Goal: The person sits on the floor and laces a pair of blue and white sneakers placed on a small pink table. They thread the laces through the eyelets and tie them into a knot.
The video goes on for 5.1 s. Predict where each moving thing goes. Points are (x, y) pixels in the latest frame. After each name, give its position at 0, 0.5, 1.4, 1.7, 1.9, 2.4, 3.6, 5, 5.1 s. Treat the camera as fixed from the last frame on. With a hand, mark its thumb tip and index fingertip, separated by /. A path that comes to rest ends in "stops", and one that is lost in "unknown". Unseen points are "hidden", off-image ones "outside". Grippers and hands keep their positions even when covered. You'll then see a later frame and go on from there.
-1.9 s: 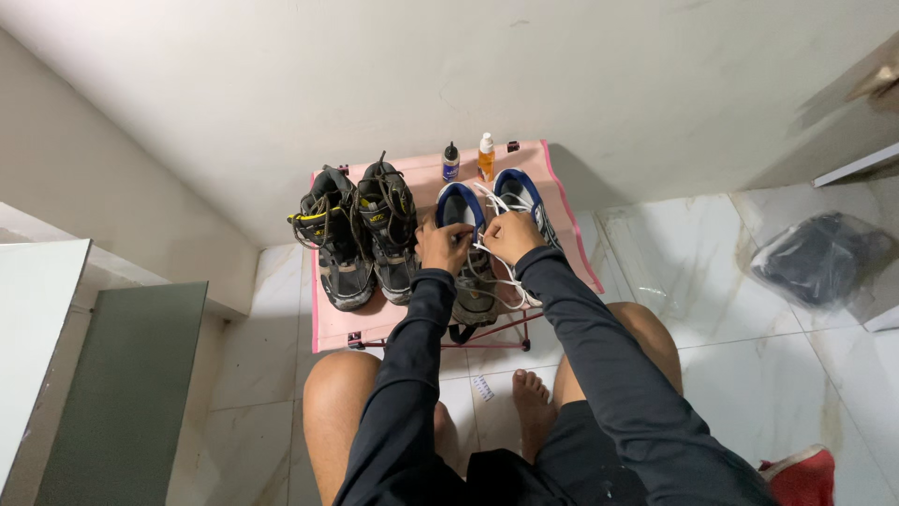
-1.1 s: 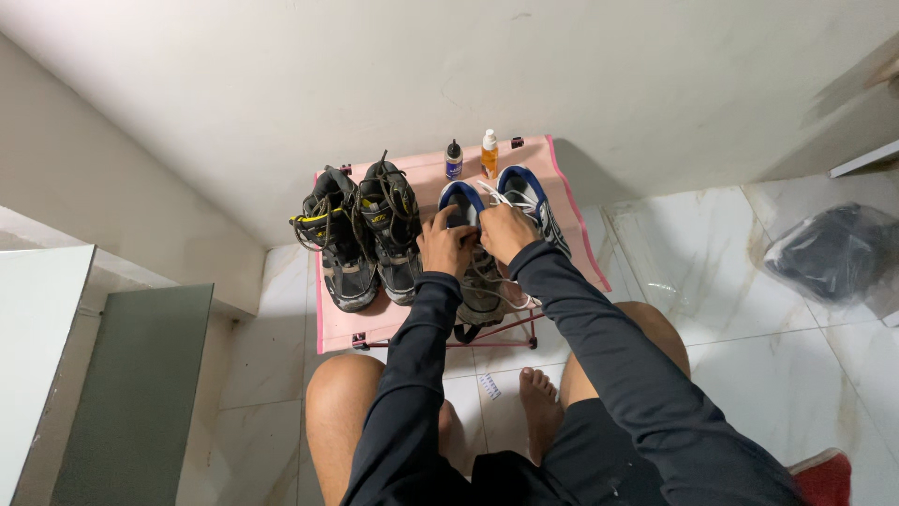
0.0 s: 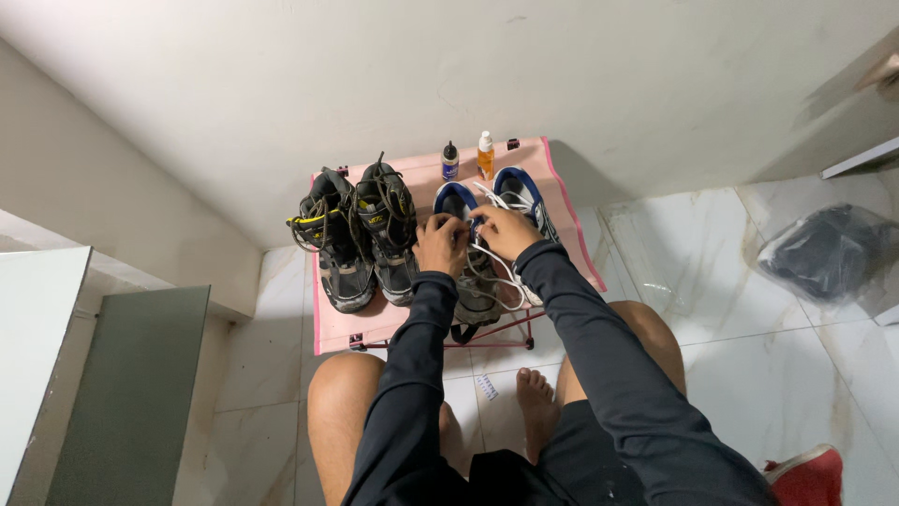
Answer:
white shoelace: (478, 249) (467, 249) (457, 239) (453, 242) (449, 252) (459, 247) stops
left hand: (465, 231)/(464, 231) (437, 224)/(437, 225) (291, 198)/(289, 194) (298, 197)/(303, 193) (359, 231)/(362, 220) (388, 223)/(400, 229) (388, 199)/(400, 221) (452, 229)/(453, 230) (450, 229)/(447, 231)
right hand: (479, 227)/(471, 218) (481, 215)/(472, 214) (478, 214)/(471, 220) (469, 218)/(470, 220) (456, 252)/(490, 230) (468, 246)/(473, 258) (542, 164)/(525, 158) (460, 243)/(461, 242) (464, 242)/(465, 241)

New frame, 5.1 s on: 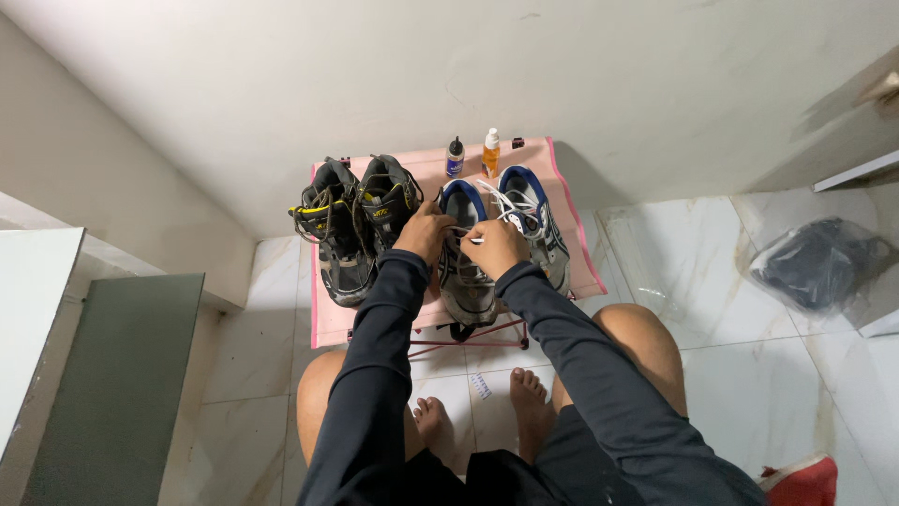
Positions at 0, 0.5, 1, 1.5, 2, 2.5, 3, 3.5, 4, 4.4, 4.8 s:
left hand: (450, 225)/(448, 228) (458, 230)/(460, 225) (455, 232)/(460, 228) (454, 233)/(459, 228) (452, 235)/(459, 229) (453, 232)/(460, 228) (448, 234)/(453, 229) (440, 232)/(444, 231) (446, 217)/(444, 219) (435, 218)/(431, 227) (423, 218)/(425, 219)
right hand: (467, 239)/(467, 238) (464, 241)/(472, 245) (459, 241)/(463, 243) (463, 239)/(471, 251) (479, 220)/(487, 245) (472, 233)/(466, 227) (464, 224)/(466, 228) (584, 132)/(588, 135) (543, 154)/(539, 156) (548, 156)/(543, 152) (523, 190)/(520, 192)

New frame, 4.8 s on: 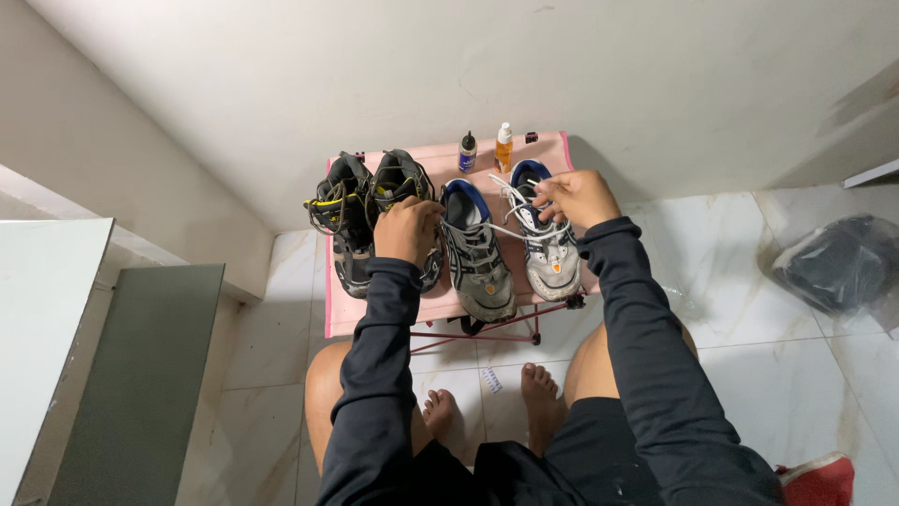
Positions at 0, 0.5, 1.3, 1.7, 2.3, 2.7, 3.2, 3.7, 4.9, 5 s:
left hand: (440, 213)/(441, 214) (499, 193)/(508, 186) (474, 208)/(477, 205) (477, 216)/(481, 214) (478, 219)/(483, 216) (476, 219)/(480, 220) (475, 221)/(478, 222) (475, 225)/(476, 224) (453, 210)/(453, 209) (446, 207)/(448, 206)
right hand: (540, 186)/(537, 187) (481, 179)/(484, 191) (487, 228)/(493, 222) (487, 229)/(496, 227) (493, 227)/(494, 218) stops

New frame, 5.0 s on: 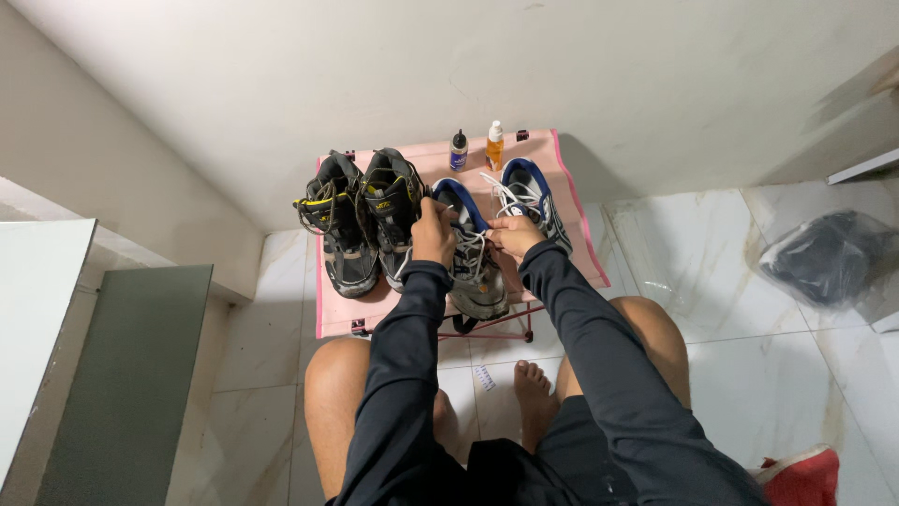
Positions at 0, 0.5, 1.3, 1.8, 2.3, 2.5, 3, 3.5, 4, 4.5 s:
white shoelace: (473, 240) (473, 244) (472, 245) (473, 244) (473, 245) (474, 244) (475, 234) (485, 226) (473, 239) (468, 245)
left hand: (440, 211)/(442, 210) (469, 228)/(468, 231) (468, 218)/(462, 234) (470, 221)/(470, 222) (462, 223)/(467, 220) (465, 224)/(466, 215) (476, 224)/(472, 212) (462, 210)/(471, 215) (442, 238)/(461, 226) (442, 236)/(452, 230)
right hand: (485, 233)/(483, 223) (484, 233)/(484, 220) (478, 229)/(475, 218) (478, 227)/(479, 216) (478, 228)/(476, 216) (479, 229)/(478, 218) (490, 212)/(490, 213) (631, 142)/(629, 133) (494, 214)/(489, 206) (477, 226)/(476, 226)

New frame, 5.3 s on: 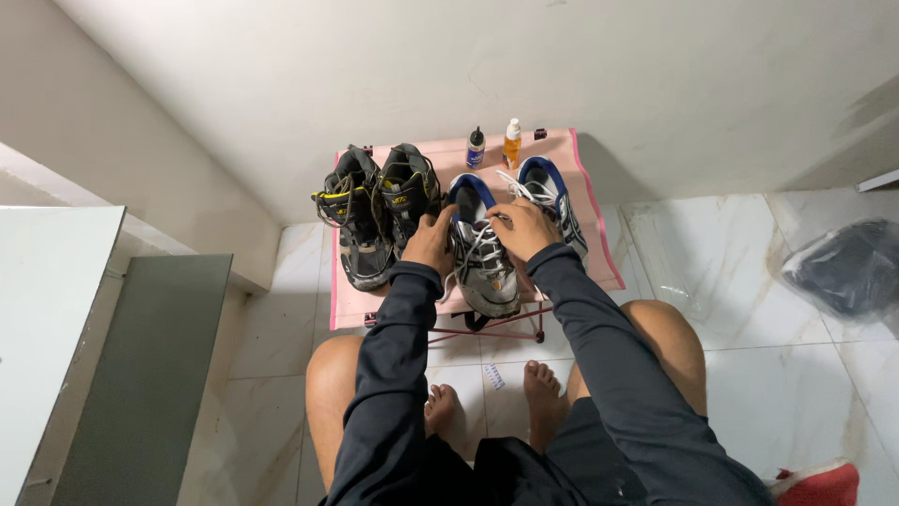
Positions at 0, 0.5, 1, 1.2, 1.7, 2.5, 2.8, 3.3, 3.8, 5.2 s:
left hand: (443, 251)/(454, 204) (457, 222)/(456, 220) (436, 192)/(455, 194) (456, 192)/(471, 194) (455, 217)/(458, 216) (458, 225)/(458, 224) (463, 221)/(462, 220) (475, 213)/(454, 228) (457, 230)/(453, 230) (462, 230)/(461, 222)
right hand: (493, 221)/(488, 215) (492, 219)/(487, 214) (484, 212)/(476, 195) (480, 216)/(473, 170) (510, 191)/(514, 173) (485, 222)/(459, 198) (470, 220)/(463, 214) (485, 211)/(482, 208) (475, 215)/(469, 215) (471, 221)/(466, 224)

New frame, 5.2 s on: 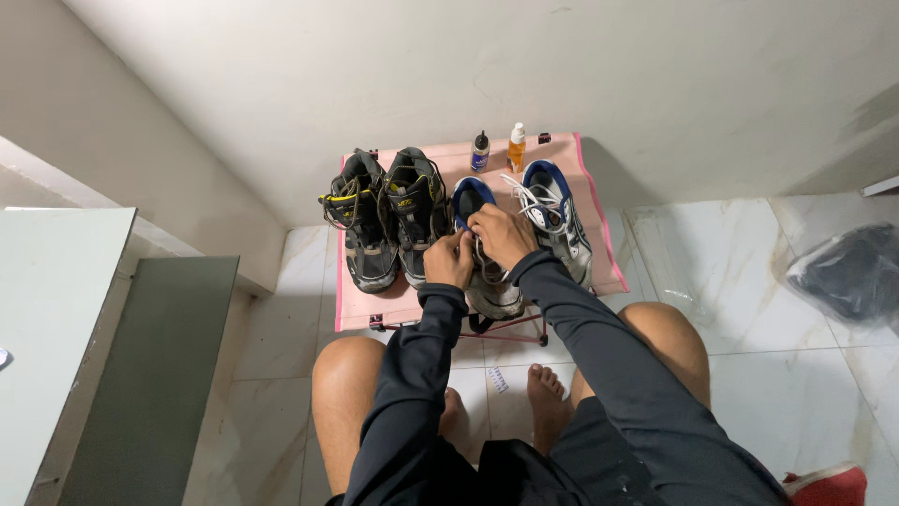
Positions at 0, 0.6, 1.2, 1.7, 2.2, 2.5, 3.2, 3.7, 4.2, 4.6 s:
white shoelace: (480, 246) (484, 244) (480, 236) (478, 234) (469, 232) (478, 238) (481, 232) (479, 238) stops
left hand: (466, 234)/(464, 226) (467, 230)/(463, 232) (426, 213)/(429, 213) (431, 231)/(422, 228) (410, 219)/(408, 222) (456, 226)/(460, 201) (446, 222)/(446, 223) (471, 231)/(474, 230) stops
right hand: (474, 225)/(469, 227) (476, 217)/(473, 220) (495, 203)/(489, 213) (503, 208)/(489, 213) (508, 224)/(494, 214) (503, 219)/(499, 215) (514, 210)/(513, 211) (492, 229)/(485, 222) stops

